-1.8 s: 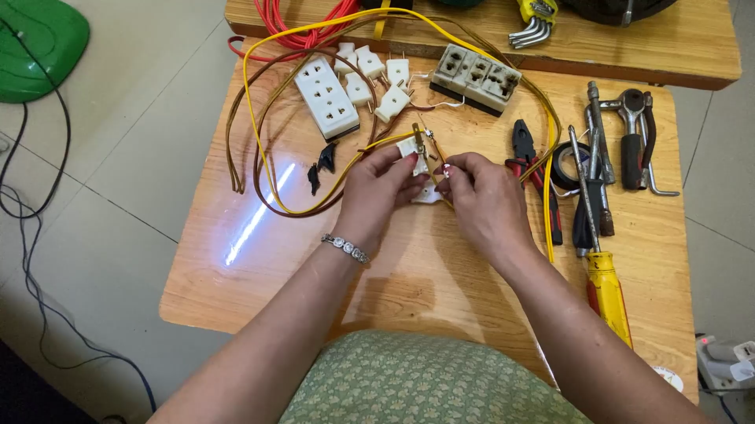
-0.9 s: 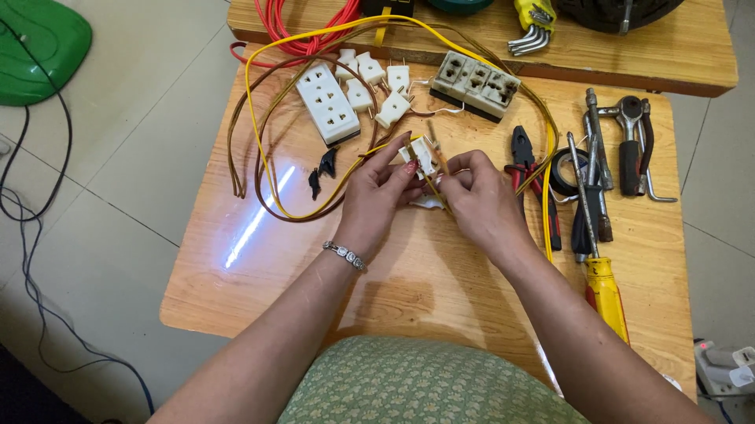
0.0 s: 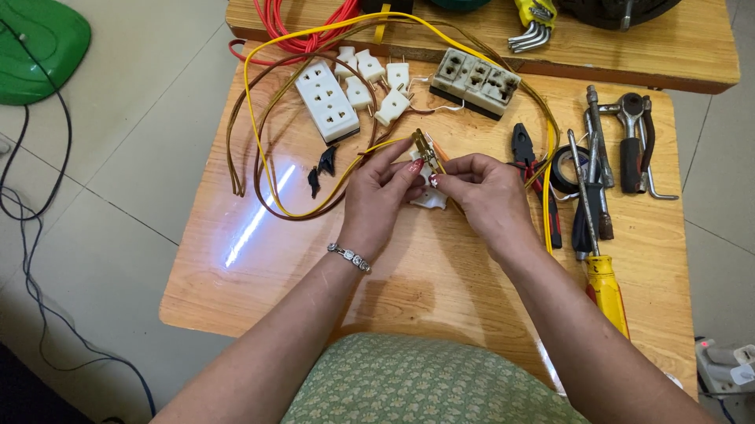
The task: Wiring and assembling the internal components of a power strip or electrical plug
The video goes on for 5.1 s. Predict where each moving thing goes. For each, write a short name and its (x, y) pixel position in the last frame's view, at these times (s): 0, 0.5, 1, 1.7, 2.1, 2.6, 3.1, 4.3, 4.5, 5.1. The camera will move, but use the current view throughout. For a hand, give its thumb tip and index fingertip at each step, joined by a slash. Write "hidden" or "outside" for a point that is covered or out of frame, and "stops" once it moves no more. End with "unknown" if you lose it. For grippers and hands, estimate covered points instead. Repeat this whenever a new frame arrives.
left hand: (416, 164)/(406, 137) (416, 164)/(411, 143) (419, 165)/(413, 143) (423, 167)/(412, 147) (418, 167)/(412, 147) (417, 167)/(411, 147) (418, 170)/(412, 149) (425, 165)/(418, 145) (425, 164)/(418, 145) (410, 146)/(399, 140)

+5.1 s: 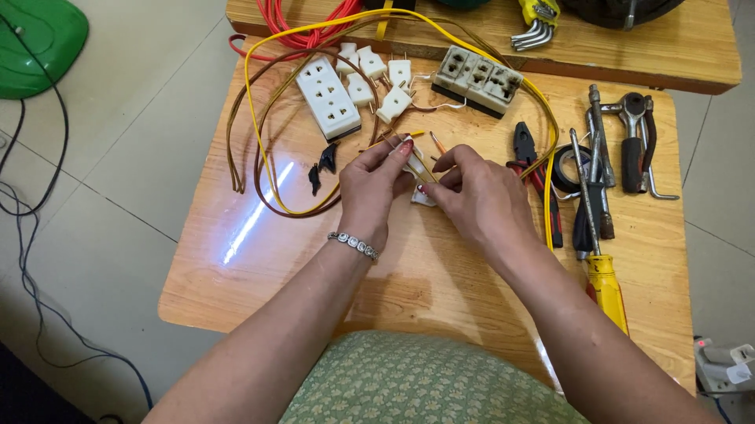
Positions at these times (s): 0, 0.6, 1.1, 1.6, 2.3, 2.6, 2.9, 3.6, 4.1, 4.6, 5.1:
left hand: (413, 145)/(402, 139) (398, 139)/(391, 135) (412, 145)/(404, 138) (420, 149)/(416, 137) (421, 154)/(415, 137) (420, 154)/(418, 138) (421, 150)/(420, 138) (427, 151)/(424, 136) (420, 151)/(416, 139) (416, 154)/(418, 151) (418, 150)/(417, 144)
right hand: (430, 194)/(439, 177) (428, 179)/(424, 170) (417, 177)/(430, 160) (424, 170)/(428, 170) (427, 168)/(421, 173) (427, 167)/(421, 170) (425, 171)/(420, 172) stops

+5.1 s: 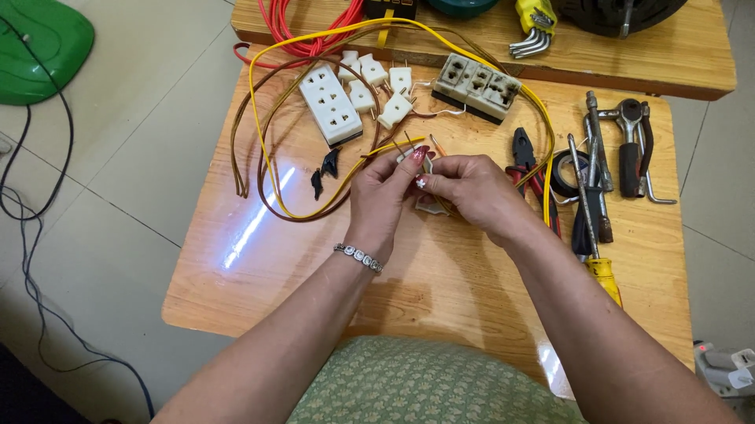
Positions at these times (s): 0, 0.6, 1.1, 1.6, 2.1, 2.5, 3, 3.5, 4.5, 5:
white two-prong plug body: (415, 161) (428, 150) (422, 154) (435, 185) (433, 188) (418, 175) (411, 177) (409, 172) stops
white plug cover: (429, 206) (429, 206) (429, 206) (429, 206) (429, 206) (429, 206) (433, 193) (454, 163) (426, 157) (409, 168)
orange tester screwdriver: (439, 150) (439, 150) (439, 150) (439, 150) (439, 150) (439, 150) (439, 150) (470, 197) (461, 169) (454, 147)
left hand: (418, 155)/(417, 149) (418, 151)/(418, 139) (422, 147)/(417, 133) (440, 181)/(424, 148) (440, 184)/(425, 154) (422, 161)/(406, 140) (414, 161)/(404, 144) (414, 156)/(407, 147) (416, 167)/(406, 139) (393, 162)/(403, 136)
right hand: (424, 182)/(422, 179) (426, 169)/(424, 168) (421, 174)/(420, 176) (441, 146)/(444, 143) (437, 163)/(439, 152) (467, 155)/(464, 142) (436, 196)/(440, 175) (456, 179)/(460, 163) (429, 178)/(446, 150) (412, 191)/(428, 156)

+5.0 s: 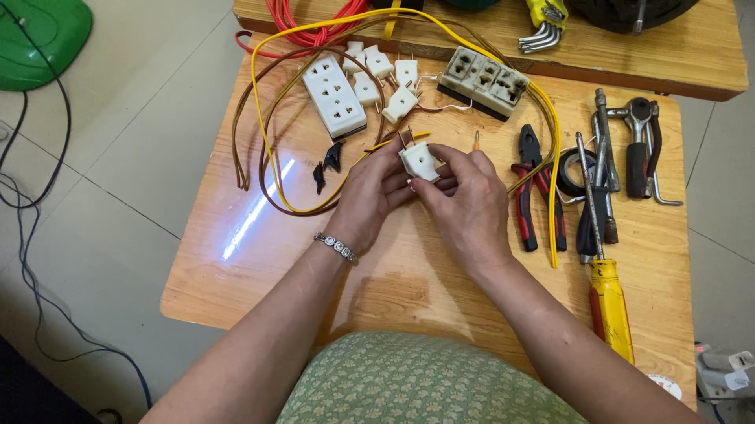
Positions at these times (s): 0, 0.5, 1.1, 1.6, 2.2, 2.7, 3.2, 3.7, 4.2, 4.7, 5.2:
white two-prong plug body: (416, 164) (417, 164) (413, 157) (418, 162) (417, 164) (417, 153) (416, 149) (410, 145) (413, 143) (413, 152) (415, 153)
white plug cover: (420, 161) (419, 163) (415, 156) (420, 161) (418, 163) (418, 153) (420, 149) (415, 145) (416, 143) (412, 152) (415, 154)
left hand: (398, 155)/(408, 129) (415, 167)/(406, 134) (417, 160)/(406, 129) (425, 165)/(418, 138) (423, 163)/(415, 128) (429, 163)/(413, 129) (415, 157)/(401, 133) (408, 144)/(393, 130) (408, 150)/(395, 129) (417, 158)/(409, 132) (418, 163)/(415, 135)
right hand: (416, 185)/(434, 149) (414, 182)/(433, 152) (423, 178)/(431, 158) (424, 183)/(434, 166) (418, 184)/(431, 168) (420, 176)/(431, 153) (430, 170)/(427, 158) (436, 147)/(424, 167) (428, 161)/(420, 167) (423, 186)/(427, 171) (430, 180)/(431, 171)

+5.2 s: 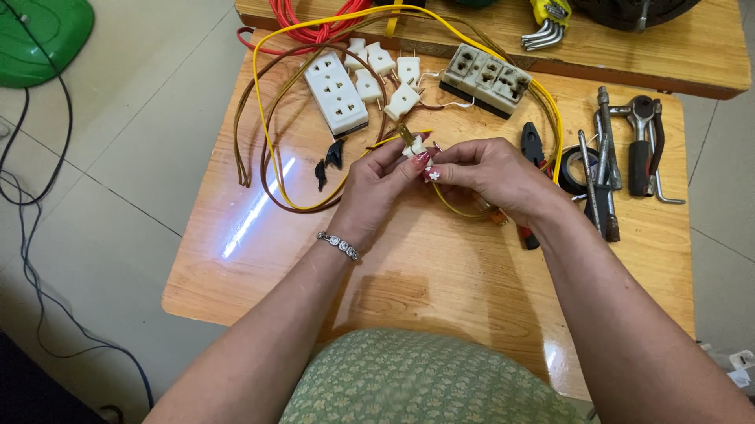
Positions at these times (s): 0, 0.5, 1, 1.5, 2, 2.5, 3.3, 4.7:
left hand: (419, 160)/(416, 133) (429, 165)/(418, 135) (435, 155)/(411, 140) (429, 154)/(417, 131) (432, 155)/(423, 138) (424, 149)/(415, 139) (428, 158)/(420, 142) (412, 156)/(413, 147)
right hand: (431, 177)/(433, 169) (430, 184)/(433, 174) (421, 181)/(443, 187) (435, 182)/(427, 184) (428, 184)/(429, 186) (427, 182)/(433, 183) (425, 184)/(440, 169) (467, 180)/(466, 171)

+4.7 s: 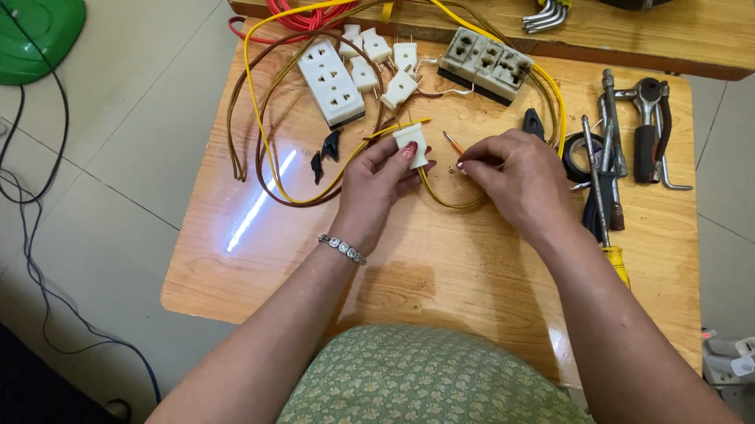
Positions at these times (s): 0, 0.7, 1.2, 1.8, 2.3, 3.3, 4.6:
white two-prong plug body: (410, 146) (420, 148) (418, 146) (428, 153) (429, 150) (428, 136) (400, 125)
white plug cover: (410, 146) (420, 148) (418, 146) (428, 153) (429, 150) (428, 136) (400, 124)
small metal nut: (452, 170) (448, 168) (453, 152) (432, 146) (451, 138) hidden hidden
left hand: (409, 147)/(410, 138) (421, 151)/(411, 140) (423, 150)/(411, 138) (431, 163)/(427, 143) (428, 159)/(422, 141) (408, 146)/(410, 130) (407, 128)/(395, 135)
right hand: (466, 170)/(465, 161) (454, 171)/(459, 164) (459, 156)/(465, 153) (435, 148)/(445, 139) (462, 127)/(463, 126) (427, 160)/(438, 149) (416, 182)/(405, 136)

